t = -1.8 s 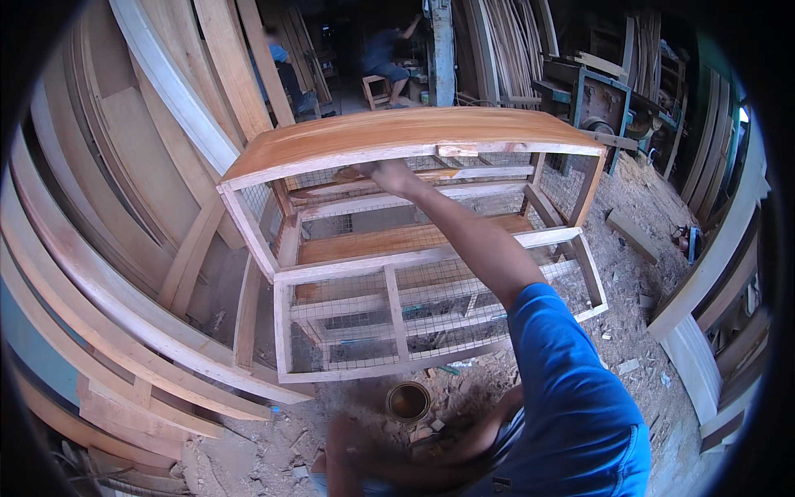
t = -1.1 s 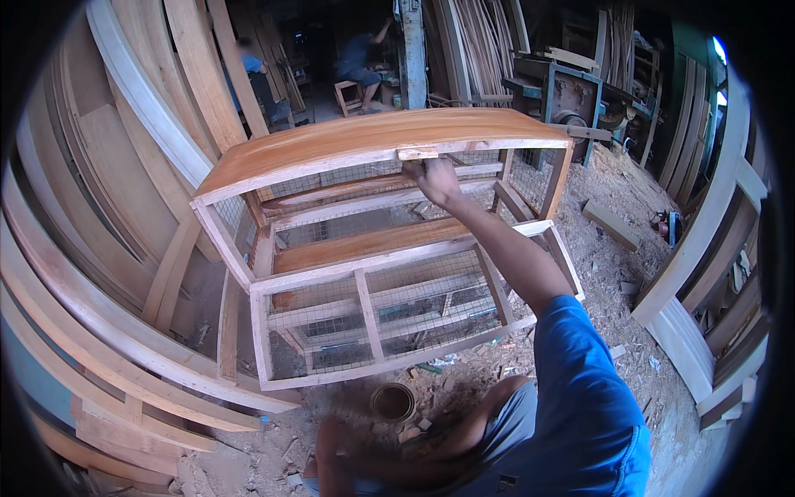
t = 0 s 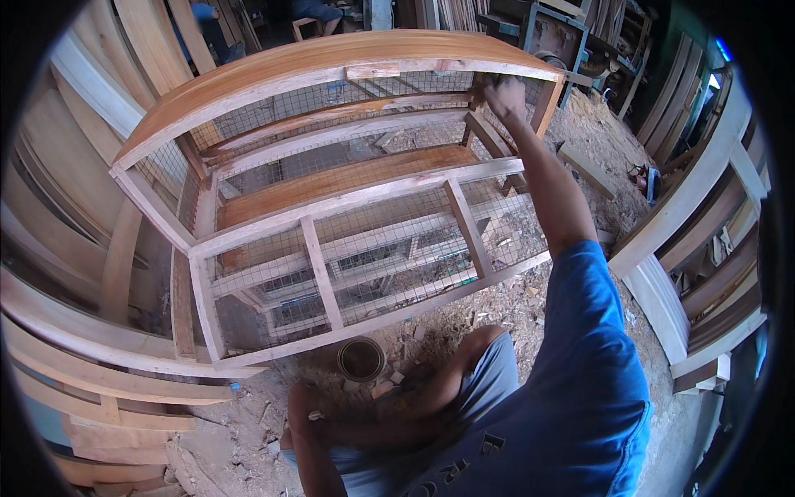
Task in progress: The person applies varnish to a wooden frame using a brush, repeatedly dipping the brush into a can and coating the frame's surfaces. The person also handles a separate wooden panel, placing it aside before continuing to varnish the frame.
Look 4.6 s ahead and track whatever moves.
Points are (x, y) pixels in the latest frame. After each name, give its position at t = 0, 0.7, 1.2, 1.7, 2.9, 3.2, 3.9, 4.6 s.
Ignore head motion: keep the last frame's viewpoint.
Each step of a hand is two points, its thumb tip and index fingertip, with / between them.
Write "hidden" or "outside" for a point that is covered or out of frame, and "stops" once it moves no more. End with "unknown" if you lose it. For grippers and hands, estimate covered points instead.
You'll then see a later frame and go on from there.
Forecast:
wooden-handled paintbrush: (482, 89) (481, 80) (478, 65) (471, 61) (475, 94) (498, 80) (503, 80) (489, 105)
right hand: (483, 79)/(494, 87) (483, 94)/(483, 85) (477, 72)/(480, 63) (475, 83)/(464, 69) (476, 94)/(479, 91) (496, 79)/(501, 68) (496, 85)/(500, 76) (495, 96)/(497, 95)

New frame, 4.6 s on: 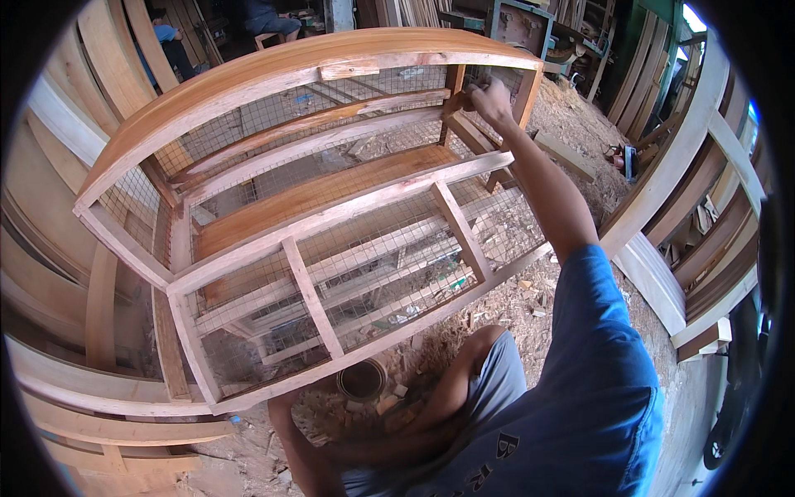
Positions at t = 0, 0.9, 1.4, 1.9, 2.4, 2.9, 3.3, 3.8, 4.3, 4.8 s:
wooden-handled paintbrush: (465, 101) (465, 96) (463, 96) (457, 102) (460, 99) (462, 102) (463, 94) (444, 106) (445, 100) (372, 103)
right hand: (470, 90)/(472, 90) (470, 91)/(469, 85) (461, 100)/(457, 96) (474, 105)/(461, 105) (476, 115)/(477, 116) (487, 119)/(470, 108) (484, 111)/(466, 97) (449, 116)/(442, 108) (448, 113)/(447, 103) (397, 97)/(395, 96)

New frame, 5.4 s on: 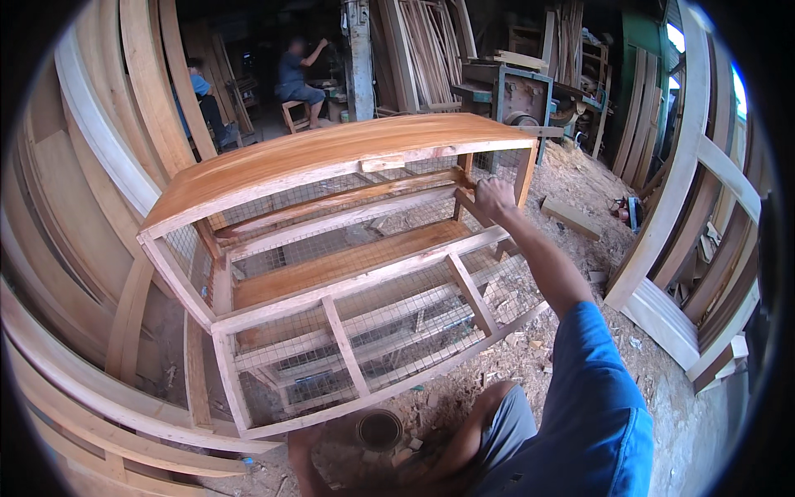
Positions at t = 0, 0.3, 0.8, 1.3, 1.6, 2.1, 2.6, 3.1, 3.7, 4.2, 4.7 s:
wooden-handled paintbrush: (470, 184) (460, 175) (390, 184) (428, 184) (465, 177) (454, 181) (358, 189) (401, 196) (460, 175) (378, 186) (319, 202)
left hand: (325, 421)/(315, 409) (328, 419)/(320, 408) (333, 420)/(322, 411) (301, 458)/(287, 455) (292, 466)/(280, 463) (301, 467)/(288, 465) (316, 468)/(301, 463) (314, 466)/(299, 464) (314, 465)/(302, 463) (317, 464)/(307, 461) (321, 462)/(310, 459)
right hand: (461, 192)/(484, 198) (462, 188)/(466, 192) (388, 205)/(391, 203) (443, 193)/(442, 193) (468, 188)/(467, 191) (453, 194)/(453, 192) (356, 214)/(356, 207) (418, 204)/(419, 201) (460, 185)/(463, 186) (353, 196)/(359, 197) (295, 213)/(300, 217)

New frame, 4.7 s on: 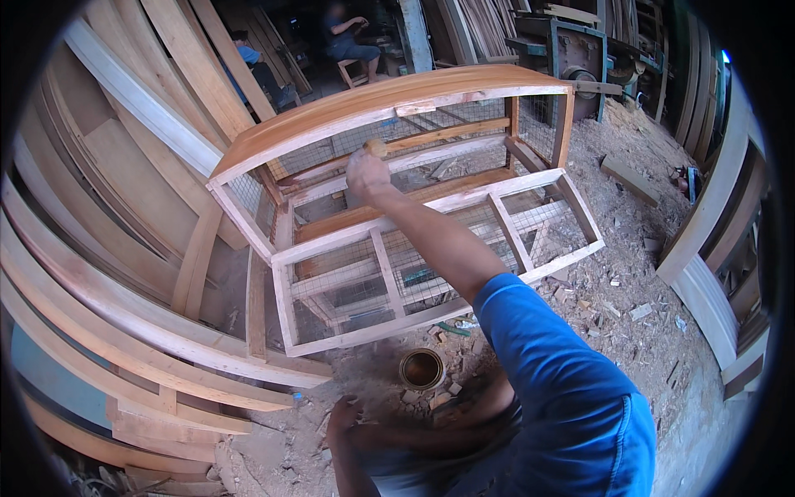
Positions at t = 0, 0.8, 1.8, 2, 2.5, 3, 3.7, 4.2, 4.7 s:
wooden-handled paintbrush: (373, 150) (282, 184) (293, 170) (287, 177) (298, 181) (347, 162) (478, 128) (424, 168) (305, 185)
left hand: (364, 399)/(355, 397) (371, 400)/(361, 396) (375, 400)/(364, 397) (375, 399)/(364, 397) (375, 399)/(363, 399) (370, 399)/(359, 397) (307, 368)/(310, 365) (299, 336)/(300, 319) (302, 338)/(301, 318)
right hand: (350, 161)/(356, 164) (281, 202)/(282, 196) (309, 177)/(308, 171) (306, 186)/(304, 180) (318, 187)/(315, 177) (367, 168)/(367, 164) (492, 131)/(490, 129) (427, 168)/(424, 159) (327, 193)/(317, 193)

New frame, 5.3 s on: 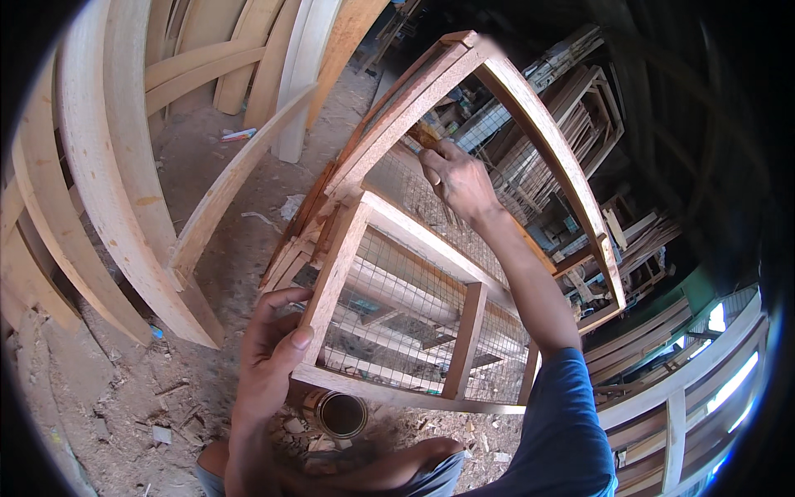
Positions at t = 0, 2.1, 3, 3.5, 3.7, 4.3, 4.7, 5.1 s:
wooden-handled paintbrush: (430, 139) (463, 170) (483, 195) (453, 172) (497, 220) (425, 141) (498, 225) (530, 236)
left hand: (309, 330)/(304, 292) (301, 331)/(297, 304) (304, 329)/(297, 299) (303, 327)/(295, 298) (303, 324)/(296, 296) (289, 320)/(286, 289) (284, 320)/(279, 290) (283, 320)/(278, 287)
right hand: (434, 172)/(432, 167) (481, 217)/(483, 213) (476, 218)/(471, 210) (459, 213)/(456, 205) (497, 246)/(495, 240) (432, 178)/(424, 171) (497, 246)/(495, 241) (523, 251)/(523, 248)

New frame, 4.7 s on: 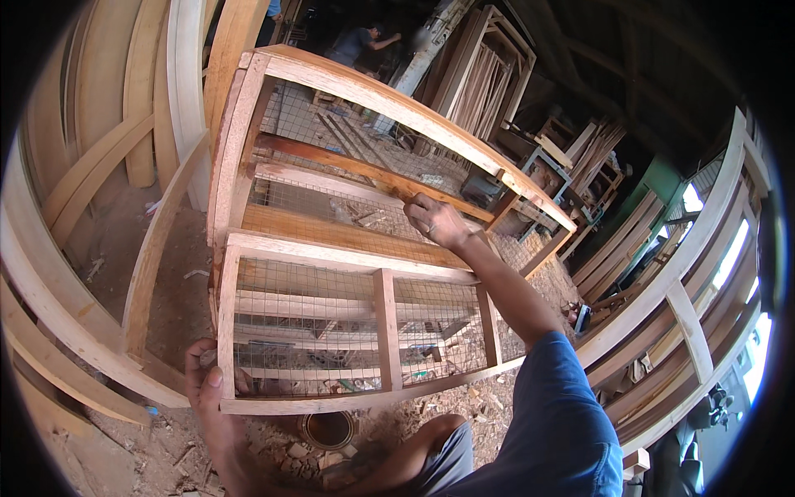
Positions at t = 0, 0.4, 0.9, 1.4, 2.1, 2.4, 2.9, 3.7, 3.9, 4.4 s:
wooden-handled paintbrush: (407, 198) (444, 196) (292, 139) (501, 225) (534, 385) (426, 423) (331, 421) (355, 434) (364, 431) (375, 430)
open metal varnish can: (328, 427) (328, 427) (328, 427) (328, 427) (328, 427) (328, 427) (323, 428) (330, 420) (341, 419) (345, 422)
left hand: (214, 365)/(211, 340) (212, 366)/(207, 338) (214, 367)/(207, 342) (206, 362)/(204, 339) (222, 421)/(225, 424) (275, 444)/(267, 443) (328, 459)/(282, 420) (341, 439)/(303, 400) (348, 437)/(321, 399) (351, 440)/(327, 401)
right hand: (415, 218)/(410, 214) (442, 213)/(440, 211) (304, 144)/(305, 140) (507, 223)/(505, 222) (558, 401)/(551, 396) (465, 427)/(449, 424) (331, 421)/(336, 411) (361, 438)/(361, 434) (371, 436)/(371, 430) (388, 435)/(388, 430)

